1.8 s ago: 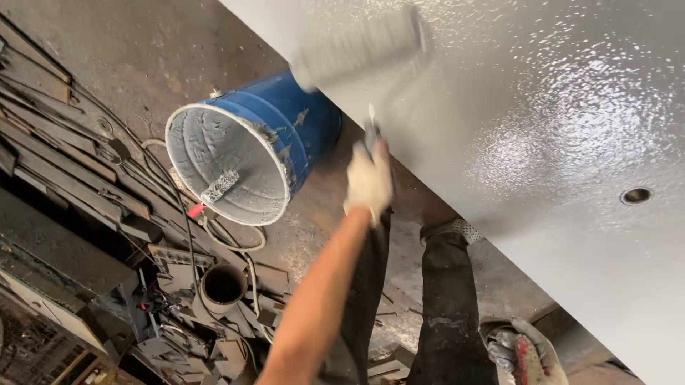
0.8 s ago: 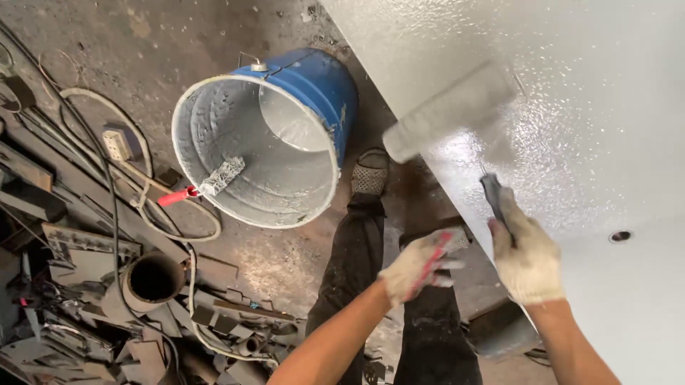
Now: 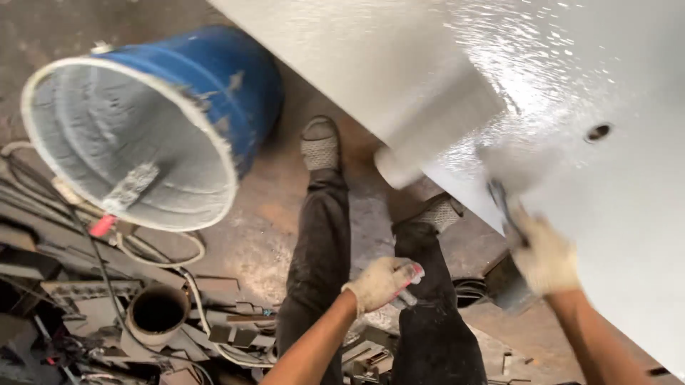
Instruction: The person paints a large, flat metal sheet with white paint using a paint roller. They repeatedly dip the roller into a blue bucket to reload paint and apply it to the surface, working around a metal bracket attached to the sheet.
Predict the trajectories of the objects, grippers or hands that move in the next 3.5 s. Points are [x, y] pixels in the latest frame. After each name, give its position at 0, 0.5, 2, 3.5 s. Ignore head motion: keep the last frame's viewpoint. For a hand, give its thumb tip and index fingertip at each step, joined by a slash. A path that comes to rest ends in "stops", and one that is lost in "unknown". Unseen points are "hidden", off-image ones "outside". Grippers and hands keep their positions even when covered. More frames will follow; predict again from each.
large paint roller with dark handle: [439, 123] [416, 97] [521, 134] [583, 120]
left hand: [414, 265]/[421, 268] [438, 273]/[421, 287] [428, 263]/[413, 265] [391, 175]/[395, 203]
right hand: [506, 222]/[509, 218] [484, 201]/[476, 176] [552, 252]/[564, 228] [582, 252]/[604, 232]

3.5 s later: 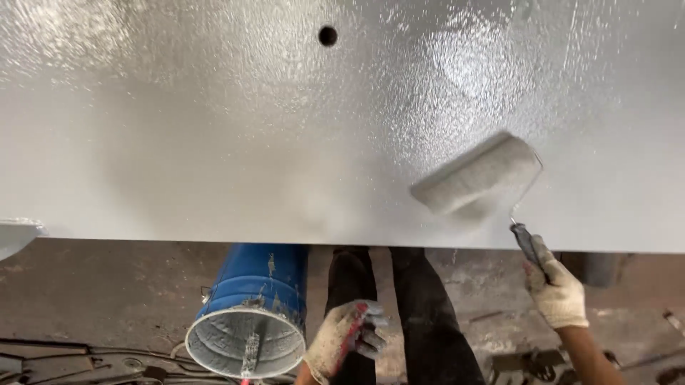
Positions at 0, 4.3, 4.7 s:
large paint roller with dark handle: [475, 174] [582, 9] [566, 20]
right hand: [531, 265]/[540, 241] [551, 59]/[535, 82] [532, 89]/[533, 76]

